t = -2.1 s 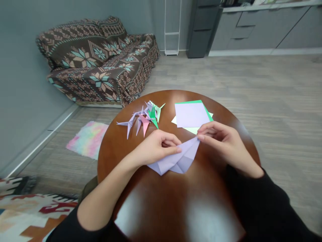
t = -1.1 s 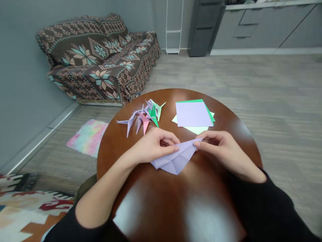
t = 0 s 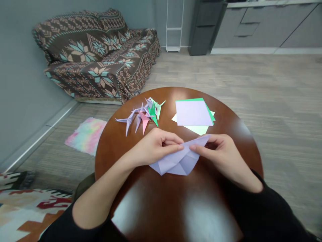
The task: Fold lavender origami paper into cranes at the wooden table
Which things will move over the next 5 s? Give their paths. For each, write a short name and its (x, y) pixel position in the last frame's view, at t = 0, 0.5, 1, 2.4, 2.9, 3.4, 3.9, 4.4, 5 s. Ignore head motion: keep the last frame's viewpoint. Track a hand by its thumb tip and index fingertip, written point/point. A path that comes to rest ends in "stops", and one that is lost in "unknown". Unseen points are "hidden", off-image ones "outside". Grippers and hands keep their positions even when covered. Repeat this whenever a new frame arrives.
creased lavender origami paper: (178, 158) (177, 160) (179, 159) (179, 159) (184, 152) (192, 163) (195, 173) (193, 172) (193, 175)
left hand: (184, 149)/(185, 150) (184, 151)/(186, 153) (184, 149)/(186, 151) (185, 151)/(186, 152) (188, 145)/(186, 145) (200, 154)/(189, 152) (193, 145)/(185, 148) (193, 149)/(185, 150) (189, 141)/(183, 142)
right hand: (189, 147)/(188, 148) (199, 135)/(200, 138) (193, 142)/(193, 148) (197, 139)/(203, 145) (197, 137)/(195, 139) (188, 148)/(188, 152) (184, 153)/(182, 156) (183, 157)/(185, 159) (182, 154)/(194, 163)

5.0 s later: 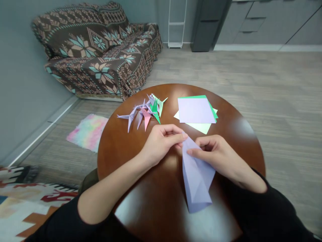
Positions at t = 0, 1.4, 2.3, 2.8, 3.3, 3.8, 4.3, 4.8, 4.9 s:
creased lavender origami paper: (197, 172) (197, 168) (189, 162) (192, 167) (191, 155) (192, 156) (190, 154) (187, 158) (187, 154)
left hand: (192, 138)/(186, 139) (196, 145)/(190, 148) (196, 143)/(189, 143) (183, 128)/(178, 131) (192, 140)/(186, 145) (193, 139)/(188, 143) (193, 148)/(190, 148) (193, 150)/(194, 151) (195, 149)/(197, 144)
right hand: (185, 151)/(197, 160) (190, 147)/(198, 154) (191, 150)/(194, 155) (189, 155)/(194, 161) (192, 146)/(192, 148) (193, 144)/(192, 146) (194, 147)/(191, 147) (192, 150)/(190, 150) (193, 148)/(190, 147)

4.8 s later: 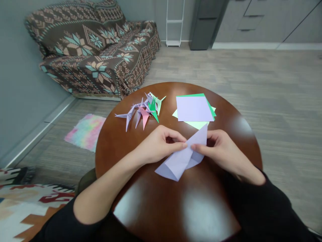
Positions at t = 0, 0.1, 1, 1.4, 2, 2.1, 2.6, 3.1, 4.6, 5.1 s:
creased lavender origami paper: (185, 155) (185, 152) (185, 156) (177, 169) (193, 113) (192, 113) (184, 115) (184, 114) (184, 121) (185, 124)
left hand: (191, 147)/(192, 148) (192, 146)/(194, 142) (189, 141)/(189, 140) (189, 157)/(185, 146) (178, 127)/(180, 120) (196, 136)/(197, 132) (199, 131)/(194, 130) (196, 130)/(191, 128) (194, 133)/(192, 132) (198, 134)/(187, 122)
right hand: (190, 148)/(188, 148) (191, 146)/(188, 145) (189, 146)/(189, 143) (188, 154)/(189, 151) (205, 124)/(206, 129) (204, 125)/(205, 130) (198, 131)/(197, 136) (193, 137)/(193, 143) (192, 142)/(191, 143) (193, 142)/(193, 143)

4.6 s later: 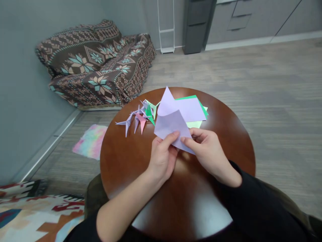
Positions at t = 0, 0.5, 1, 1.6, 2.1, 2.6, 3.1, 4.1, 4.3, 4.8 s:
creased lavender origami paper: (172, 122) (173, 125) (154, 118) (174, 120) (177, 118) (178, 125) (175, 116) (195, 114) (196, 113) (195, 116)
left hand: (181, 132)/(179, 132) (184, 133)/(175, 123) (162, 121)/(152, 114) (175, 123)/(178, 124) (180, 126)/(180, 123) (182, 128)/(180, 124) (166, 122)/(162, 114) (183, 130)/(180, 133) (183, 129)/(181, 129) (191, 134)/(193, 138)
right hand: (180, 140)/(180, 141) (181, 140)/(182, 141) (183, 141)/(183, 143) (183, 133)/(185, 136) (180, 134)/(185, 139) (190, 125)/(194, 129) (197, 124)/(202, 130) (195, 122)/(197, 126) (188, 129)/(192, 132) (191, 125)/(194, 120)

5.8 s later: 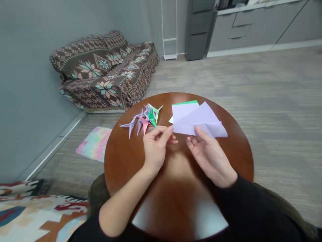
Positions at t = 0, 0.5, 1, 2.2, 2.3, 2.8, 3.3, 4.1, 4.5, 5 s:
creased lavender origami paper: (200, 123) (179, 132) (186, 135) (180, 138) (181, 138) (180, 139) (180, 142) (207, 153) (203, 157) (191, 145)
left hand: (173, 129)/(175, 135) (180, 132)/(176, 125) (174, 136)/(186, 130) (173, 127)/(182, 125) (169, 124)/(180, 125) (175, 126)/(175, 125) (175, 128)/(174, 127) (184, 139)/(184, 136) (190, 146)/(189, 147) (187, 139)/(179, 136)
right hand: (195, 126)/(196, 124) (182, 136)/(191, 126) (206, 132)/(200, 138) (180, 143)/(182, 146) (183, 139)/(185, 143) (188, 131)/(192, 137) (185, 137)/(187, 132) (211, 146)/(210, 142) (199, 148)/(201, 151) (191, 143)/(199, 144)

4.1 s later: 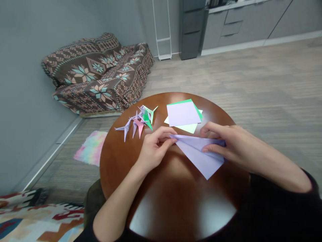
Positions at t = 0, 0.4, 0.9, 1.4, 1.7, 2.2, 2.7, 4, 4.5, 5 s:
creased lavender origami paper: (201, 153) (198, 157) (185, 146) (184, 147) (182, 147) (180, 147) (181, 147) (183, 144) (180, 176) (180, 181)
left hand: (178, 140)/(178, 137) (185, 147)/(183, 148) (181, 140)/(173, 138) (179, 138)/(178, 139) (176, 135)/(176, 135) (175, 134)/(173, 136) (168, 129)/(166, 132) (170, 131)/(166, 131) (182, 143)/(179, 143) (186, 149)/(181, 149)
right hand: (205, 145)/(204, 141) (194, 147)/(196, 150) (185, 144)/(193, 144) (179, 141)/(184, 146) (178, 139)/(180, 146) (178, 140)/(180, 146) (179, 142)/(181, 148) (183, 141)/(185, 148) (182, 137)/(182, 143) (182, 143)/(182, 144)

